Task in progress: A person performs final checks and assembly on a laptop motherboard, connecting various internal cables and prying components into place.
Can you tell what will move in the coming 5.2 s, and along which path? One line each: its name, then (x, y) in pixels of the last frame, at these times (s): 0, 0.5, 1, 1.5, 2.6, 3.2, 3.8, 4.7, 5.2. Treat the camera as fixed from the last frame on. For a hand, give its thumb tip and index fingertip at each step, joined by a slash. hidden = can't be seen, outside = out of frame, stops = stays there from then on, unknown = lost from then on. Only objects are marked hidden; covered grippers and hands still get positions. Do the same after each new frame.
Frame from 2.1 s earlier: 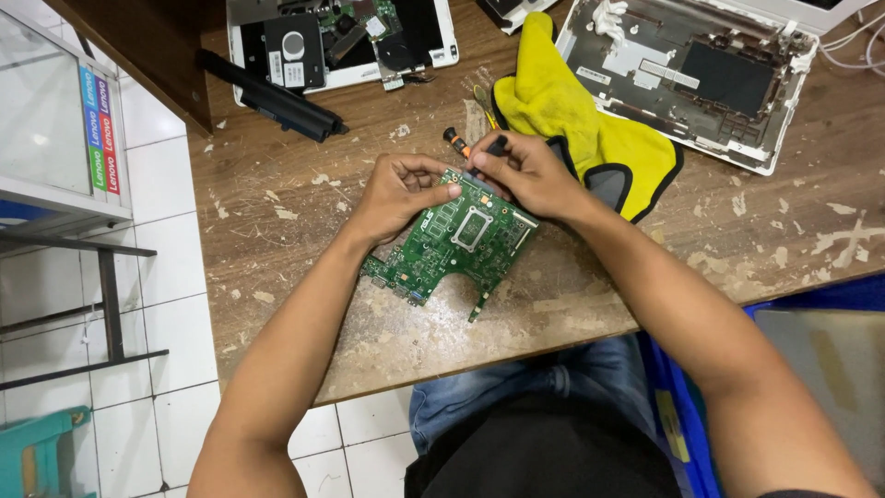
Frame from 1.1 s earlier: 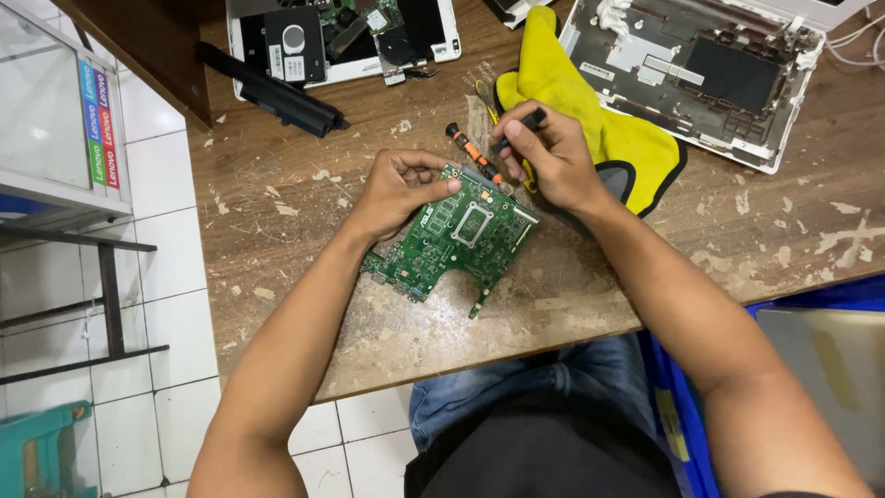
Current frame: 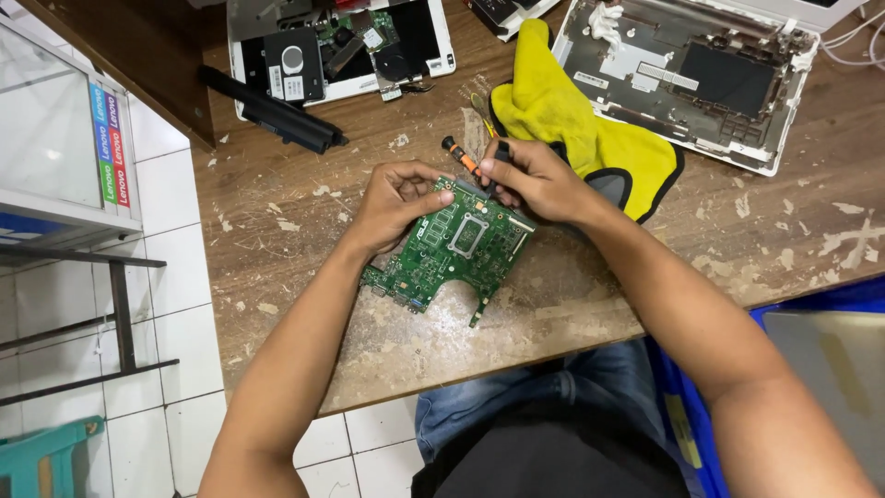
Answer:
green laptop motherboard: (447, 250) (447, 248) (444, 247) (437, 248) (425, 263) stops
black pry tool: (499, 160) (501, 160) (500, 168) (506, 170) (497, 178) (493, 184) stops
left hand: (453, 199)/(452, 178) (450, 198)/(449, 173) (449, 195)/(443, 170) (452, 195)/(431, 166) (436, 206)/(424, 196) (474, 237)/(472, 209) (476, 240)/(477, 212) (480, 241)/(463, 207) (484, 241)/(464, 206)
right hand: (488, 165)/(485, 183) (484, 163)/(483, 176) (480, 180)/(485, 194) (491, 181)/(501, 197) (483, 172)/(481, 182) (482, 184)/(479, 182) (482, 186)/(478, 183) (485, 190)/(482, 189) (478, 184)/(475, 189)

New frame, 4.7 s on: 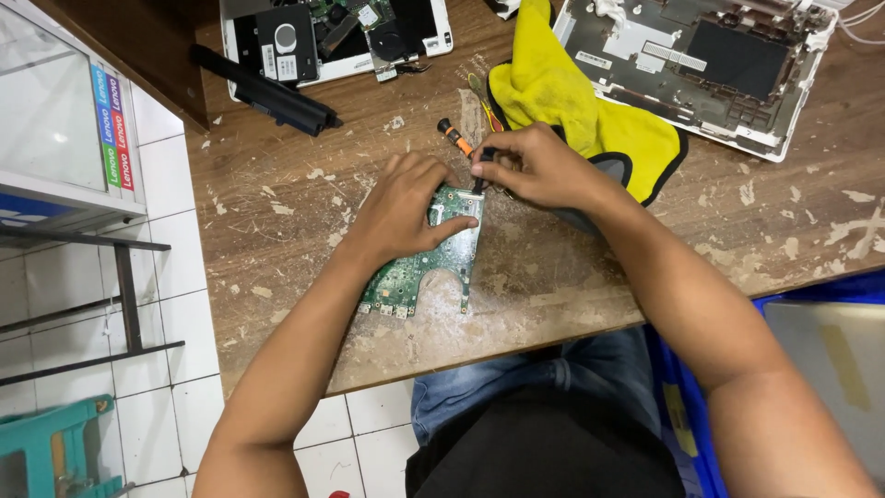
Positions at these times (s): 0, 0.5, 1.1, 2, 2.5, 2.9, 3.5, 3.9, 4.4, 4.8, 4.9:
black pry tool: (484, 165) (484, 163) (474, 165) (491, 172) (494, 183) (499, 193) (492, 183) (492, 198) (506, 198) (502, 204) (500, 206)
left hand: (474, 225)/(457, 190) (477, 224)/(458, 189) (474, 226)/(451, 184) (451, 188)/(439, 179) (452, 203)/(455, 197) (450, 203)/(451, 201) (451, 204)/(458, 183) (450, 203)/(458, 184) (446, 209)/(458, 215) stops
right hand: (480, 172)/(477, 172) (473, 166)/(470, 171) (461, 167)/(455, 168) (477, 182)/(479, 178) (485, 194)/(487, 189) (490, 202)/(494, 203) (478, 188)/(480, 187) (481, 205)/(482, 209) (498, 211)/(500, 212) (492, 213)/(492, 215) (491, 216)/(489, 216)

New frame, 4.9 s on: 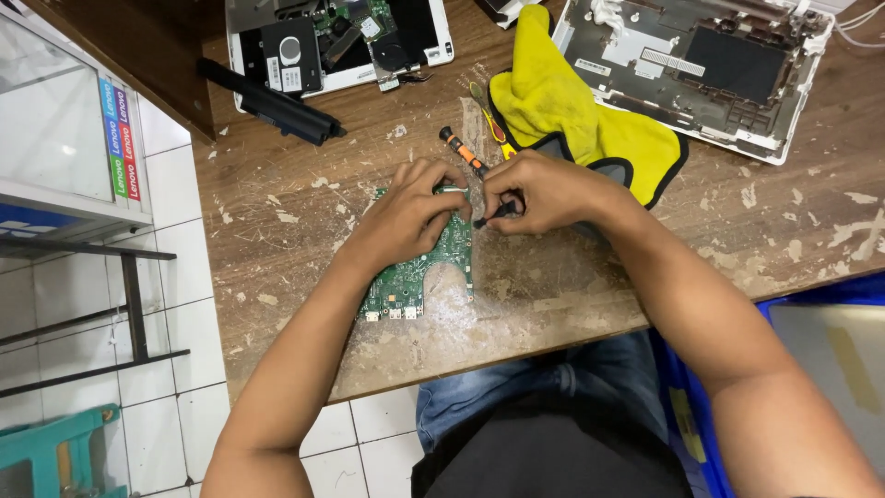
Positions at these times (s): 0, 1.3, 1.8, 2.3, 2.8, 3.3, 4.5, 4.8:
black pry tool: (502, 210) (502, 206) (494, 185) (495, 211) (493, 193) (495, 205) stops
left hand: (446, 213)/(462, 217) (452, 208)/(457, 209) (456, 219)/(467, 192) (455, 221)/(463, 202) (451, 215)/(459, 205) (456, 220)/(452, 211) (462, 225)/(461, 207) (462, 224)/(462, 205)
right hand: (493, 220)/(491, 221) (489, 215)/(487, 219) (480, 193)/(484, 193) (480, 221)/(481, 224) (481, 202)/(483, 203) (481, 218)/(479, 216) stops

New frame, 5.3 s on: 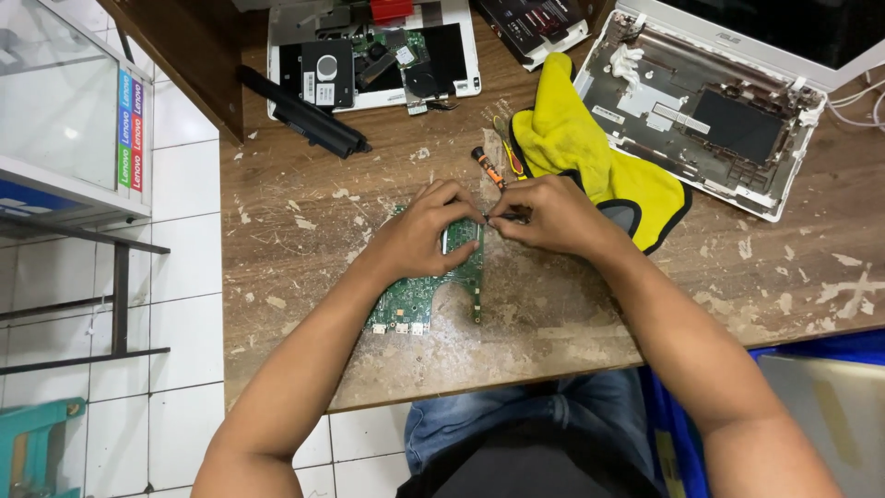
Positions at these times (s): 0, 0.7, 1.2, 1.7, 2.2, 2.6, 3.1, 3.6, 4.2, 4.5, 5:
black pry tool: (513, 214) (511, 227) (511, 211) (506, 210) (498, 208) (498, 213) (498, 212) (500, 222) (501, 227) (500, 227) (498, 211)
left hand: (475, 248)/(479, 226) (478, 245)/(481, 218) (476, 231)/(473, 207) (463, 212)/(459, 209) (461, 208)/(456, 209) (461, 207)/(455, 206) (460, 207)/(454, 207) (462, 208)/(455, 208) (470, 218)/(456, 206) (468, 219)/(455, 207) (463, 214)/(454, 210)
right hand: (497, 223)/(497, 219) (491, 238)/(489, 233) (498, 218)/(493, 213) (483, 214)/(476, 207) (477, 209)/(469, 206) (475, 217)/(471, 216) (476, 217)/(470, 215) (477, 227)/(471, 225) (478, 236)/(476, 237) (478, 235)/(475, 234) (476, 217)/(468, 213)

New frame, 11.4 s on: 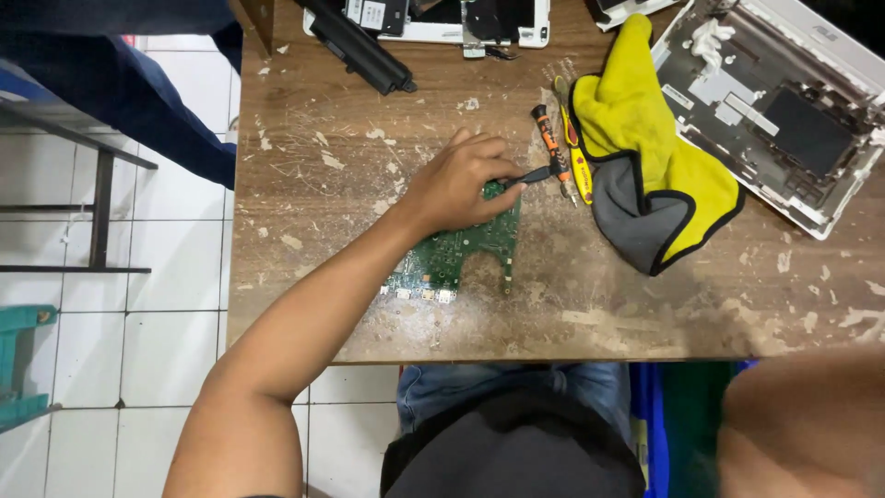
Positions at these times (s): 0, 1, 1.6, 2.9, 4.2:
black pry tool: (530, 177) (551, 181) (550, 188) (544, 191) (545, 215)
left hand: (522, 192)/(520, 184) (521, 194)/(519, 186) (508, 183)/(504, 181) stops
right hand: (744, 122)/(750, 121) (532, 173)/(526, 170) (524, 196)/(522, 189) (521, 199)/(518, 187) (516, 220)/(513, 221)

